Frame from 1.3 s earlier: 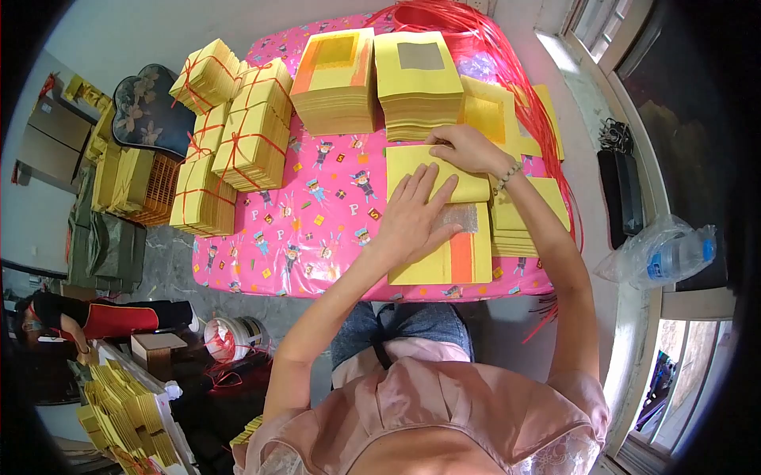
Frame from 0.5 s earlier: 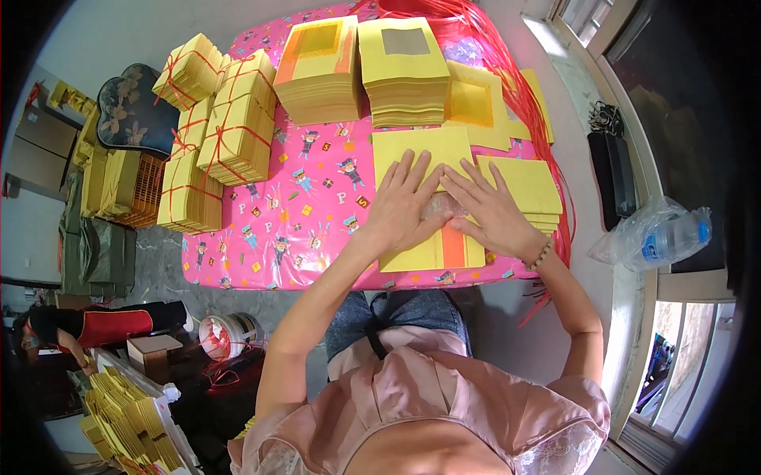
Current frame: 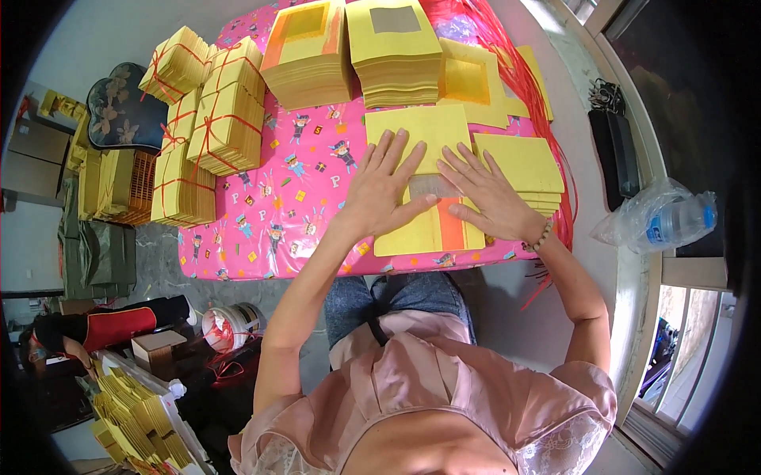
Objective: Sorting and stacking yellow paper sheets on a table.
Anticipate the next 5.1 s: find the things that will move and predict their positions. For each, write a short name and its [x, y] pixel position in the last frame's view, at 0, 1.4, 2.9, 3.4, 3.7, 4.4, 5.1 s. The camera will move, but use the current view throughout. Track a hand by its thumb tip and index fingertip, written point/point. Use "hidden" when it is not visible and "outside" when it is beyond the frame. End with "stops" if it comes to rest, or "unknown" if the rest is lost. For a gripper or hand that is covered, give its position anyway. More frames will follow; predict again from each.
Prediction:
folded yellow paper sheets: [419, 138] [525, 156] [506, 167] [521, 166] stops
yellow paper sheets with silver foil: [426, 221] [426, 221] [426, 221] [426, 221] [426, 221] [426, 221] [425, 185]
left hand: [433, 202]/[420, 146] [494, 177]/[518, 150] [478, 188]/[486, 172] [415, 240]/[413, 216] [421, 255]/[416, 229] unknown
right hand: [448, 212]/[441, 163] [543, 160]/[546, 144] [527, 178]/[530, 165] [492, 224]/[491, 203] [476, 254]/[474, 223] [474, 256]/[478, 217] [478, 247]/[480, 228]

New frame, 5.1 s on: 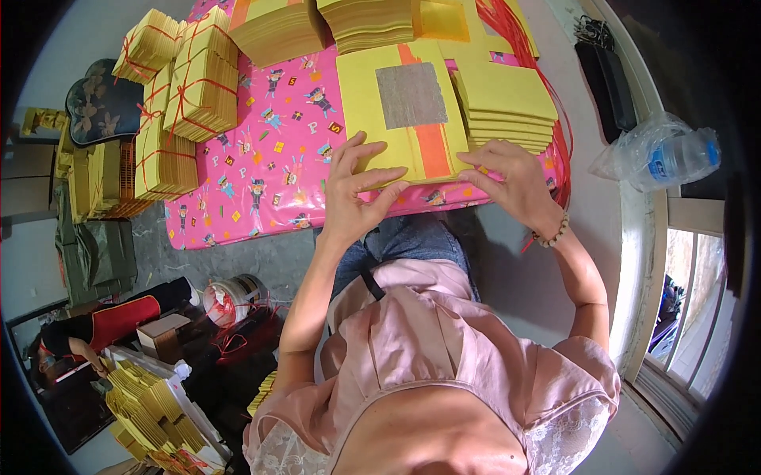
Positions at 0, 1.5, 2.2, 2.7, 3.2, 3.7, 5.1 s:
left hand: [399, 187]/[401, 170] [394, 153]/[400, 114] [417, 189]/[427, 147] [417, 189]/[422, 145] [417, 188]/[420, 144] [418, 188]/[421, 143] [419, 172]/[420, 115]
right hand: [467, 179]/[467, 159] [476, 181]/[475, 156] [476, 182]/[476, 161] [476, 185]/[475, 160] [475, 184]/[476, 156] [471, 176]/[474, 162] [453, 148]/[461, 136]

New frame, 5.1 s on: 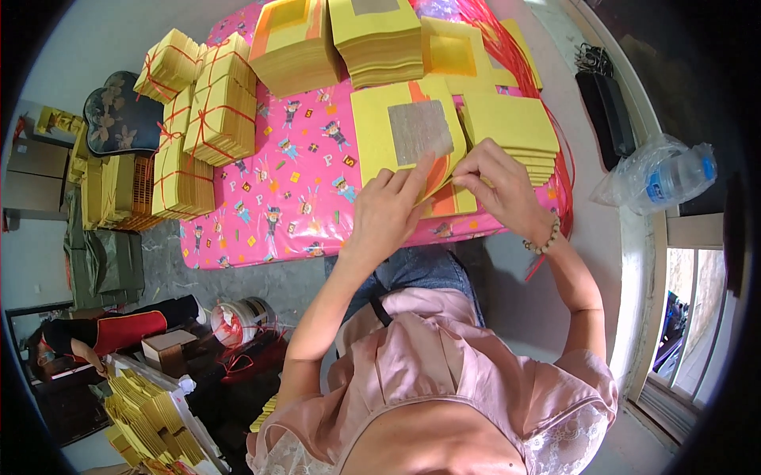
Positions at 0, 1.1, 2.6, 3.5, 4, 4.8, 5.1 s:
yellow paper sheets with silver foil: [409, 140] [401, 135] [439, 137] [443, 141] [443, 145] [449, 170] [452, 173]
left hand: [427, 205]/[429, 151] [352, 173]/[335, 161] [431, 126]/[410, 100] [425, 117]/[424, 103] [428, 126]/[425, 104] [432, 147]/[434, 120] [434, 148]/[438, 121]
right hand: [458, 183]/[466, 172] [466, 99]/[457, 80] [452, 134]/[452, 104] [454, 147]/[453, 107] [452, 153]/[453, 106] [494, 132]/[485, 143] [479, 170]/[467, 166]

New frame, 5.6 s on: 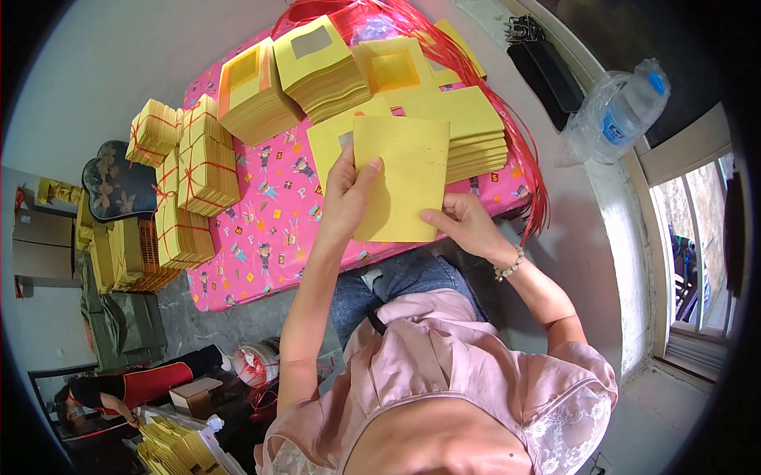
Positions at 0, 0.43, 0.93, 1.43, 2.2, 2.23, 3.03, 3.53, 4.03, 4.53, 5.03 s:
yellow paper sheets with silver foil: [401, 176] [415, 180] [450, 96] [459, 127] [454, 133] [453, 132] [436, 117] stops
left hand: [377, 158]/[377, 134] [400, 162]/[403, 142] [416, 96]/[399, 72] [428, 122]/[424, 102] [432, 131]/[430, 111] [434, 129]/[432, 109] [313, 217]/[304, 201] [288, 201]/[291, 193] [265, 159]/[285, 148] [261, 149]/[288, 137] [255, 151]/[280, 136]
right hand: [421, 213]/[413, 211] [449, 178]/[441, 162] [485, 95]/[489, 94] [486, 126]/[490, 119] [445, 154]/[452, 120] [447, 155]/[454, 120] [450, 111]/[451, 99] [306, 90]/[297, 78] [264, 95]/[257, 70] [275, 103]/[265, 79] [278, 104]/[264, 77]

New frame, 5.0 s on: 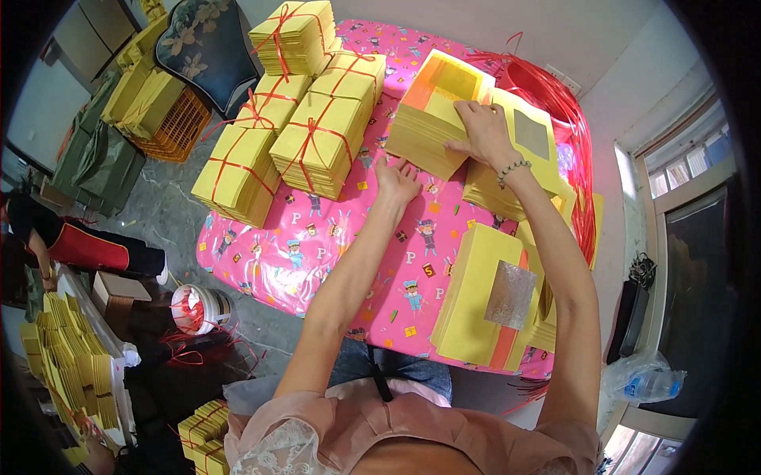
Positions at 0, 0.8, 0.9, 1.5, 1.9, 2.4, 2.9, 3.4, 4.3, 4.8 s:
tall stack of yellow paper with gold foil: [440, 114] [429, 134] [422, 147] [404, 226] [399, 246] [401, 249] [397, 262] [399, 247] [405, 276] [405, 276]
yellow paper sheets with gold foil: [449, 90] [437, 108] [428, 121] [411, 204] [406, 225] [409, 228] [404, 242] [406, 232] [409, 259] [409, 258]
left hand: [377, 154]/[405, 158] [366, 174]/[394, 174] [358, 192]/[387, 191] [341, 267]/[361, 258] [338, 282]/[356, 274] [340, 288]/[357, 279] [302, 263]/[310, 239] [337, 226]/[357, 223] [329, 290]/[330, 272] [348, 303]/[346, 285]
right hand: [448, 146]/[460, 109] [435, 169]/[445, 126] [429, 189]/[440, 143] [410, 280]/[420, 238] [403, 303]/[413, 259] [406, 304]/[417, 261] [450, 285]/[460, 244] [428, 304]/[446, 257] [429, 333]/[437, 312] [435, 325]/[437, 315]

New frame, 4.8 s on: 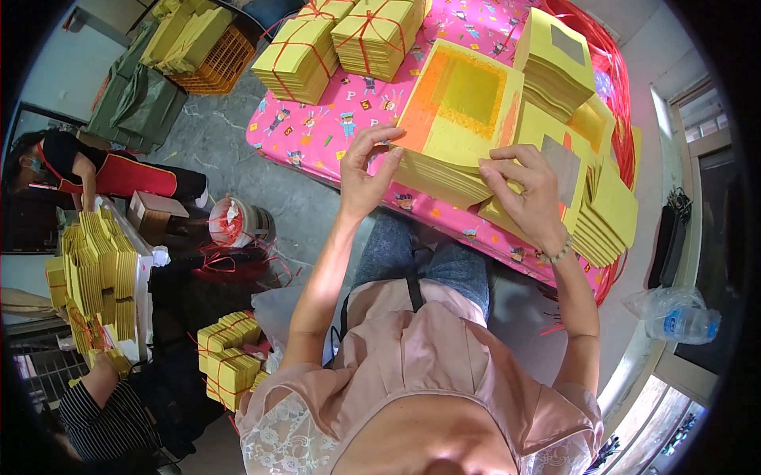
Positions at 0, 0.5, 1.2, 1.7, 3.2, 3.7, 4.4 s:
yellow paper sheets with gold foil: [461, 103] [463, 102] [461, 100] [470, 92] [471, 79] stops
left hand: [401, 151]/[400, 132] [402, 147]/[402, 129] [412, 145]/[406, 121] [444, 117]/[442, 82] [490, 132]/[484, 82] [493, 138]/[480, 88] [489, 139]/[478, 90]
right hand: [487, 173]/[489, 166] [490, 169]/[489, 163] [490, 167]/[491, 165] [511, 106]/[513, 115] [478, 55]/[479, 59] [478, 57]/[477, 59] [493, 148]/[492, 104]

